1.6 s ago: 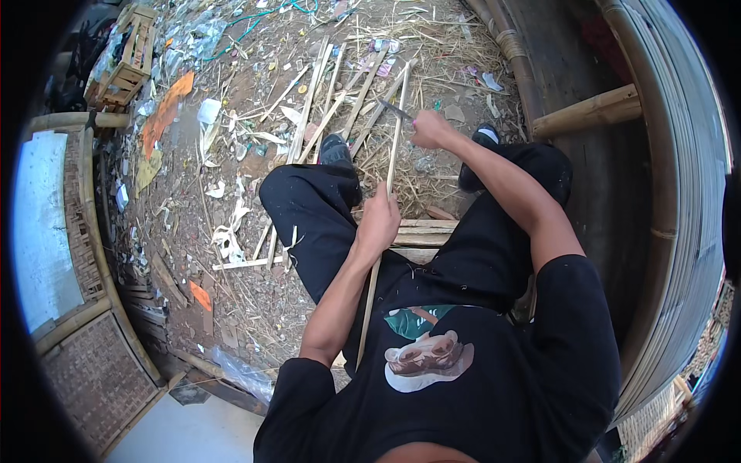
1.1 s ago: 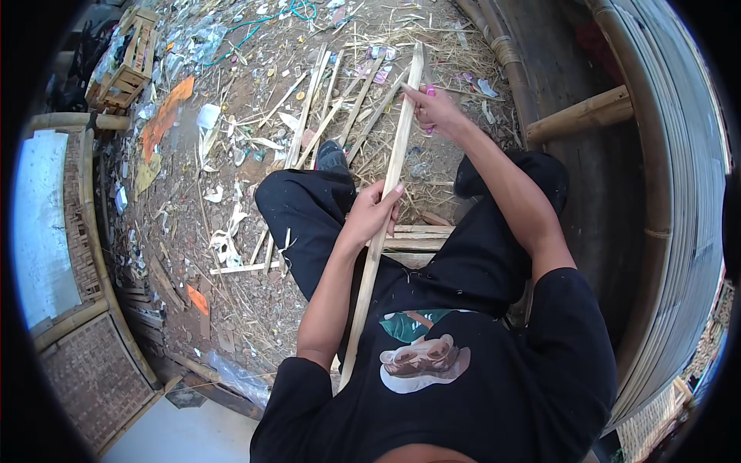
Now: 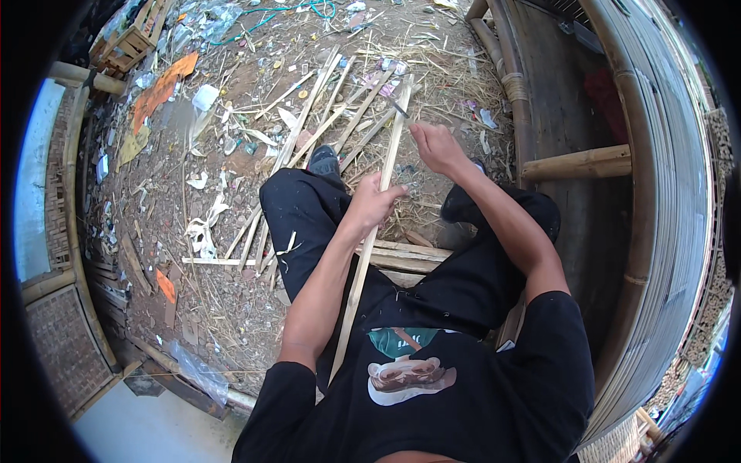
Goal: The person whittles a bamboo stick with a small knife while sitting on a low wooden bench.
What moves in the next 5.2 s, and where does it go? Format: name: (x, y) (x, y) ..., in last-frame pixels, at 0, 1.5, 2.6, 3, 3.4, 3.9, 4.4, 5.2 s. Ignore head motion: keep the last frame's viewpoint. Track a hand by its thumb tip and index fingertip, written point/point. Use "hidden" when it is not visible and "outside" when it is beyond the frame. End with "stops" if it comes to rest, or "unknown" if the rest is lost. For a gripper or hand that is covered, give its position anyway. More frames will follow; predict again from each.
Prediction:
long flat bamboo stick: (381, 203) (378, 212) (386, 222) (386, 227) (387, 233) (387, 236) (379, 236) (381, 238)
small knife with pink handle: (412, 120) (439, 138) (423, 177) (408, 197) (400, 201) (400, 221) (411, 173) (418, 145)
left hand: (408, 184)/(397, 189) (398, 182)/(390, 185) (394, 233)/(398, 230) (390, 226)/(382, 237) (389, 227)/(382, 235) (389, 229)/(383, 237) stops
right hand: (412, 120)/(419, 132) (424, 126)/(429, 144) (417, 181)/(434, 184) (410, 204)/(419, 203) (407, 206)/(413, 207) (406, 223)/(411, 220) (415, 185)/(419, 180) (417, 161)/(424, 159)

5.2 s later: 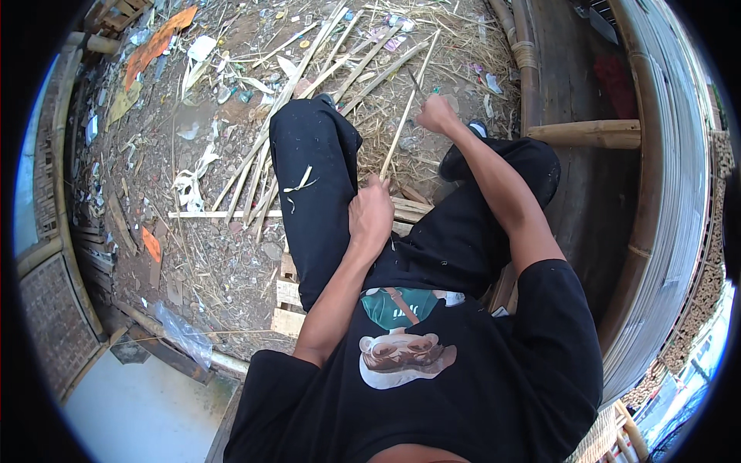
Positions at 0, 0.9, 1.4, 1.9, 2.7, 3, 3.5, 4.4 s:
long flat bamboo stick: (380, 185) (375, 180) (377, 165) (368, 151) (370, 162) (366, 159) (375, 157) (375, 158)
small knife with pink handle: (423, 98) (425, 82) (447, 88) (424, 95) (415, 96) (406, 110) (429, 72) (426, 75)
left hand: (385, 177)/(376, 187) (379, 184)/(370, 186) (377, 173)/(369, 184) (377, 155)/(380, 161) (381, 162)/(373, 170) (377, 160)/(370, 168) (384, 164)/(376, 171) (384, 162)/(374, 169)
right hand: (420, 114)/(427, 113) (425, 97)/(429, 98) (439, 76)/(437, 90) (423, 87)/(419, 99) (412, 89)/(414, 110) (401, 102)/(408, 123) (431, 58)/(428, 77) (427, 62)/(426, 85)

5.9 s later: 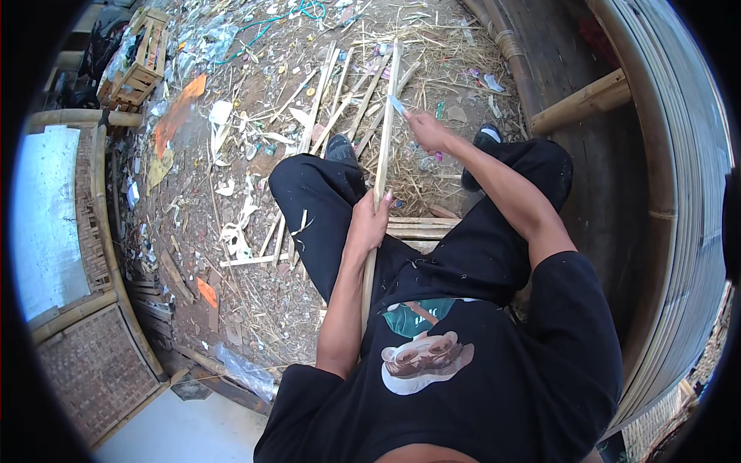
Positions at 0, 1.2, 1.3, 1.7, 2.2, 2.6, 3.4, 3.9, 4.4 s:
small knife with pink handle: (410, 118) (406, 112) (406, 112) (410, 127) (414, 105) (405, 116) (400, 148) (401, 127) (403, 107)
left hand: (391, 193)/(388, 200) (390, 192)/(384, 196) (390, 192)/(384, 196) (389, 187)/(384, 194) (399, 188)/(390, 173) (396, 196)/(384, 173) (388, 192)/(381, 170) (387, 191)/(383, 175) (387, 216)/(388, 200)
right hand: (407, 105)/(418, 126) (400, 108)/(410, 121) (401, 109)/(410, 123) (407, 119)/(417, 143) (407, 93)/(415, 109) (401, 110)/(409, 124) (396, 141)/(410, 163) (398, 120)/(410, 138) (401, 100)/(407, 115)

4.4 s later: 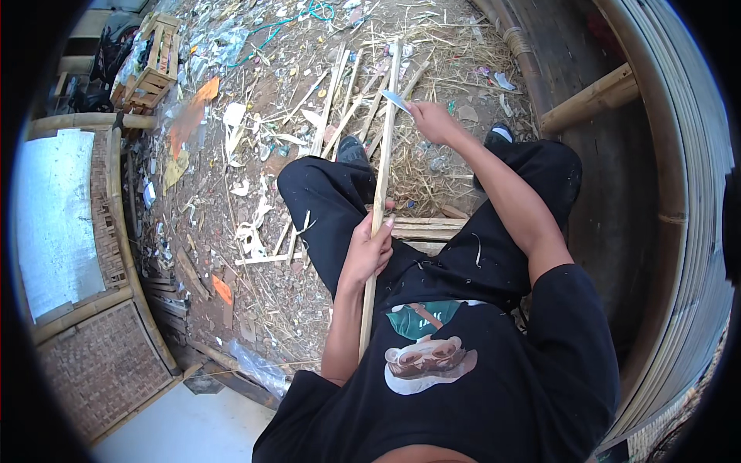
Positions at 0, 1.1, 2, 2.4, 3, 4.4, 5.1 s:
small knife with pink handle: (411, 110) (417, 137) (414, 148) (413, 133) (409, 141) (404, 148) (399, 178)
right hand: (408, 103)/(415, 117) (414, 133)/(426, 147) (409, 141)/(422, 160) (410, 124)/(420, 136) (403, 134)/(419, 154) (401, 148)/(413, 159) (398, 178)/(408, 174)

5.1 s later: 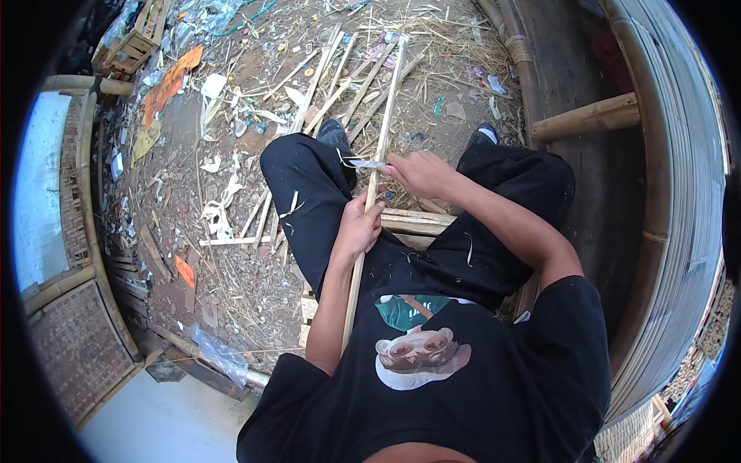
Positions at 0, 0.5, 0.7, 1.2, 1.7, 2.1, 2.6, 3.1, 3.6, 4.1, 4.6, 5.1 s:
small knife with pink handle: (387, 167) (436, 103) (402, 128) (389, 158) (400, 130) (392, 135) (404, 134) (389, 167) (391, 161) (391, 159) (440, 103) (404, 124)
right hand: (386, 166)/(397, 163) (431, 103)/(435, 104) (419, 126)/(414, 114) (392, 160)/(403, 161) (399, 127)/(407, 137) (398, 132)/(405, 143) (402, 129)/(412, 139) (388, 165)/(404, 169) (389, 158)/(404, 165) (389, 156)/(396, 163) (429, 92)/(435, 104) (406, 109)/(410, 124)

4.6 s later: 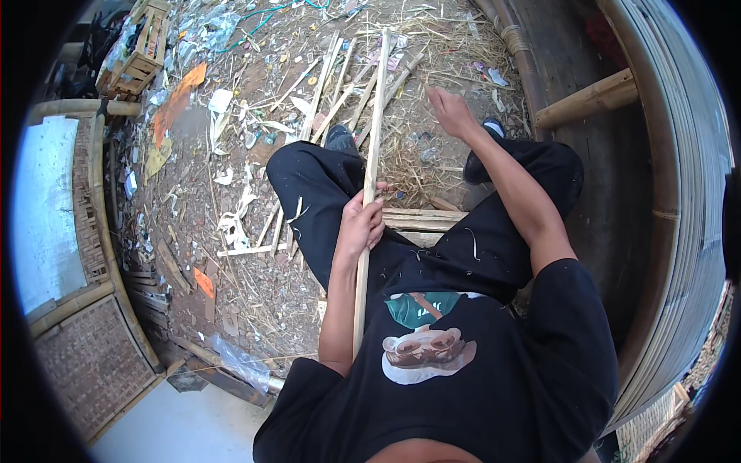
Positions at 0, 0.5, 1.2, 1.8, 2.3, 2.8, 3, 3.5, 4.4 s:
long flat bamboo stick: (369, 189) (372, 189) (376, 189) (377, 192) (378, 193) (383, 193) (384, 195) (384, 194) (390, 200)
small knife with pink handle: (438, 102) (404, 125) (396, 146) (390, 165) (397, 150) (400, 136) (397, 142) (401, 128) (403, 132)
right hand: (425, 92)/(434, 102) (404, 110)/(410, 124) (397, 134)/(400, 140) (392, 145)/(393, 150) (398, 136)/(401, 140) (397, 125)/(405, 136) (393, 133)/(402, 143) (399, 118)/(405, 127) (402, 121)/(406, 129)

